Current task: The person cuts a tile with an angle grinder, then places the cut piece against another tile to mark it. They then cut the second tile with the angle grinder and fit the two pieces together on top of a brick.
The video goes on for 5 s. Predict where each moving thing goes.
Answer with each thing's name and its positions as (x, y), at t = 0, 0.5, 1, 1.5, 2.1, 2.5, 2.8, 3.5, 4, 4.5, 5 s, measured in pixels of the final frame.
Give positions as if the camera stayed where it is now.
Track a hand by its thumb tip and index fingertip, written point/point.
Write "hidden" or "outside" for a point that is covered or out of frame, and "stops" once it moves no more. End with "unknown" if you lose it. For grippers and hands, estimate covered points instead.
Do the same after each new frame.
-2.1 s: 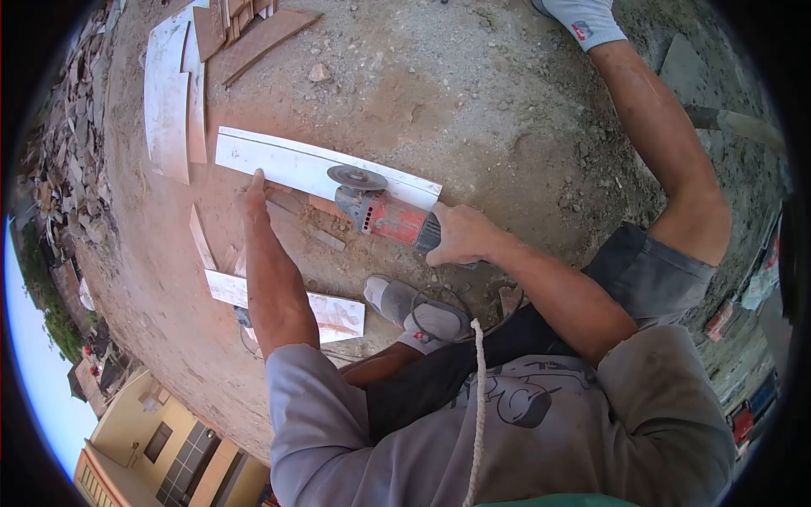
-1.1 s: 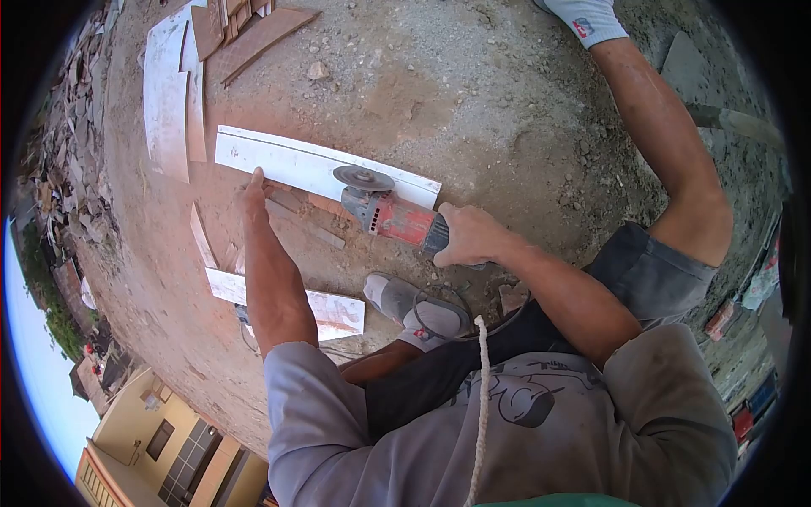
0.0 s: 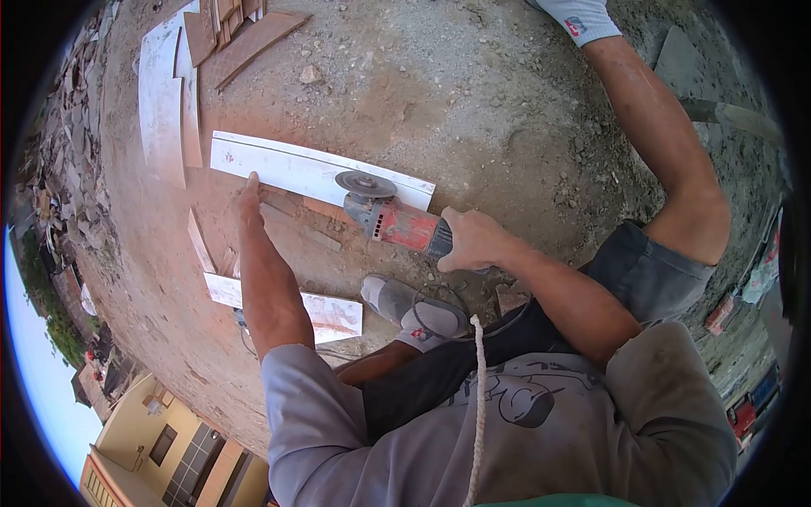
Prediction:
red angle grinder: (405, 228) (407, 228) (416, 230) (416, 229) (426, 233) (432, 235) (436, 237) (440, 237) (444, 238) (447, 240) (449, 242)

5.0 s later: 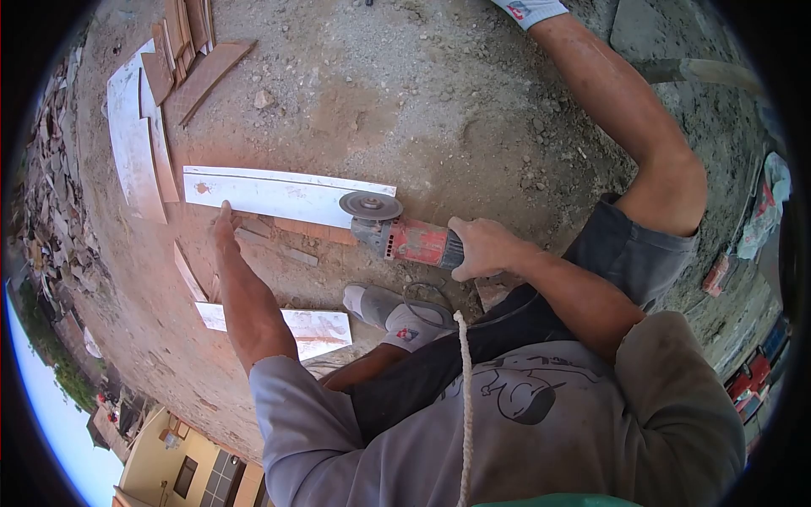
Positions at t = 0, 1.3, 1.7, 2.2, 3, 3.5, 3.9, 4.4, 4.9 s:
red angle grinder: (416, 242) hidden (418, 243) (422, 242) (355, 225) (359, 229) (371, 233) (377, 234) (383, 236)
left hand: (227, 200)/(230, 210) (224, 200)/(227, 207) (224, 201)/(228, 209) (226, 199)/(228, 211) (271, 213)/(279, 219) (276, 213)/(276, 221) (274, 213)/(273, 217) stops

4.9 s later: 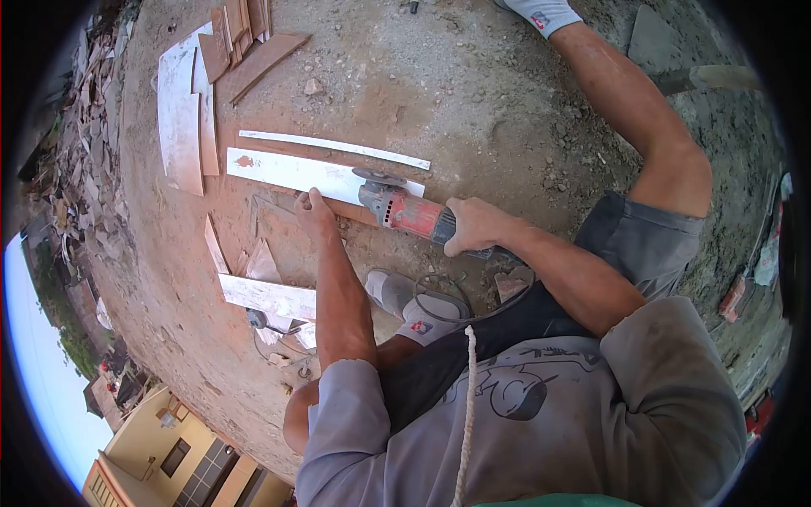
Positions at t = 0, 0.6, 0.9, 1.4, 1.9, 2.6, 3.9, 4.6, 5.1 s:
red angle grinder: (412, 215) (409, 213) (419, 217) (412, 216) (429, 220) (420, 182) (359, 251) (316, 311) (296, 347)
long white tile with brown stain: (322, 179) (323, 178) (322, 178) (322, 178) (324, 179) (320, 183) (299, 191) stops
left hand: (312, 189)/(306, 193) (312, 189)/(305, 193) (312, 189)/(306, 193) (311, 189)/(307, 193) (312, 189)/(307, 192) (345, 197)/(323, 206) (366, 246)/(329, 228) (379, 279)/(378, 235) (328, 346)/(315, 276)
right hand: (453, 250)/(457, 215) (450, 250)/(455, 216) (460, 253)/(464, 218) (454, 253)/(457, 218) (469, 258)/(473, 224) (460, 233)/(457, 196) (421, 289)/(416, 253) (412, 338)/(417, 259) (368, 355)/(351, 295)

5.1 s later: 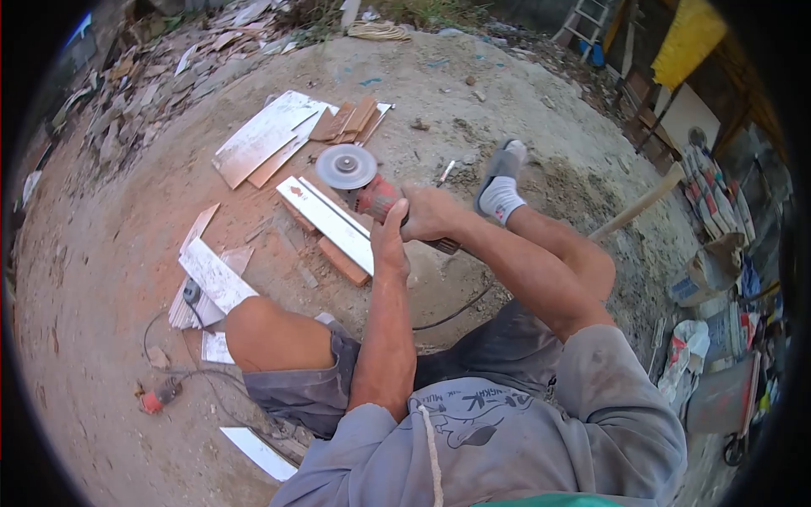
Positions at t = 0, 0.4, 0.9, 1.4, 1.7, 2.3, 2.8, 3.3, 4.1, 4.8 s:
red angle grinder: (379, 199) (379, 149) (430, 185) (433, 199) stops
short white tile with angled ends: (258, 454) (258, 454) (258, 454) (258, 454) (258, 454) (258, 454) (252, 446) (258, 451) (295, 233) (308, 201)
left hand: (399, 204)/(398, 193) (408, 191)/(412, 186) (332, 249)/(333, 255) (336, 279)/(330, 287) (355, 269)/(349, 276) (388, 204)/(362, 194) (265, 444)/(250, 460) (285, 456)/(264, 467) (315, 227)/(303, 242) (315, 205)/(305, 214)
right hand: (400, 233)/(412, 204) (415, 180)/(409, 149) (449, 207)/(452, 199) (436, 216)/(444, 204) (434, 217)/(443, 204) (435, 220)/(451, 200) (462, 207)/(474, 194) (494, 236)/(504, 227) (401, 204)/(404, 199) (310, 192)/(312, 196)

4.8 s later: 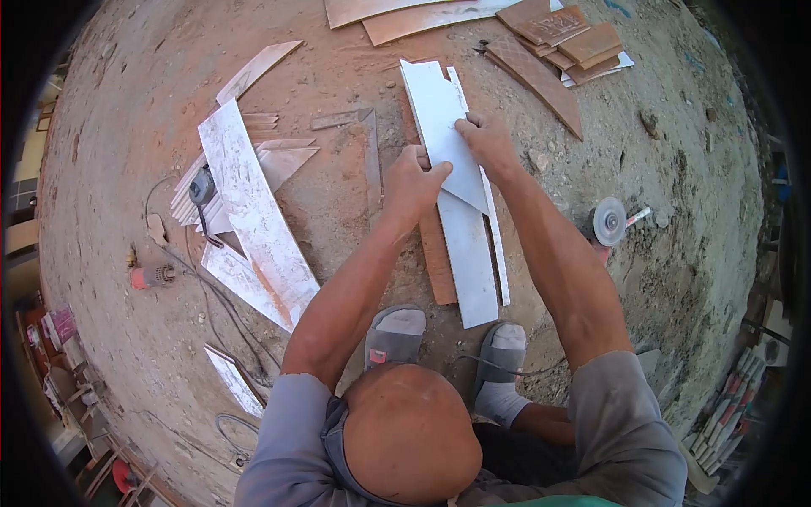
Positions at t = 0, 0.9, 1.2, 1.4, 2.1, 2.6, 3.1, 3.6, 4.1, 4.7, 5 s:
left hand: (454, 166)/(427, 159) (423, 147)/(419, 142) (421, 150)/(419, 143) (398, 112)/(394, 108) (405, 65)/(403, 72) (398, 65)/(396, 69) (390, 77)/(386, 77) (401, 157)/(396, 151) (467, 234)/(472, 213) (471, 235)/(475, 210) (466, 226)/(468, 207)
right hand: (457, 124)/(456, 125) (448, 125)/(463, 122) (442, 128)/(463, 125) (433, 144)/(467, 129) (466, 198)/(481, 184) (466, 199)/(481, 190) (477, 195)/(483, 189) (492, 213)/(488, 209) (489, 216)/(486, 211) (496, 210)/(491, 206) (496, 199)/(496, 193)

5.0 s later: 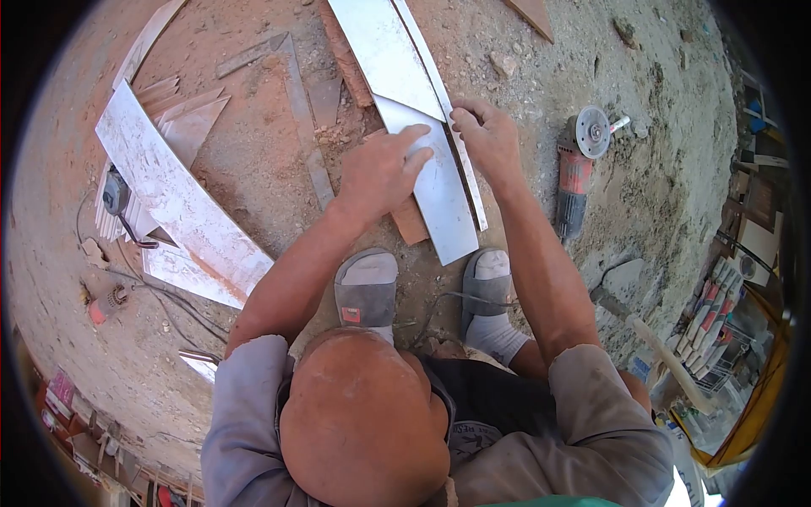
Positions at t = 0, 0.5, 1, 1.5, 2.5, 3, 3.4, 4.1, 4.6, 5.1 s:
short white tile with angled ends: (387, 51) (384, 48) (380, 38) (378, 33) (420, 154) (429, 167) (432, 165) (431, 168) (429, 173) (426, 173)
left hand: (429, 151)/(428, 127) (367, 103)/(363, 123) (368, 95)/(357, 122) (368, 96)/(352, 122) stops
right hand: (461, 113)/(459, 106) (405, 59)/(423, 45) (372, 56)/(414, 35) (371, 57)/(397, 42) (418, 204)/(461, 169) (452, 175)/(481, 162) (467, 180)/(477, 168) (478, 256)/(488, 247) stops

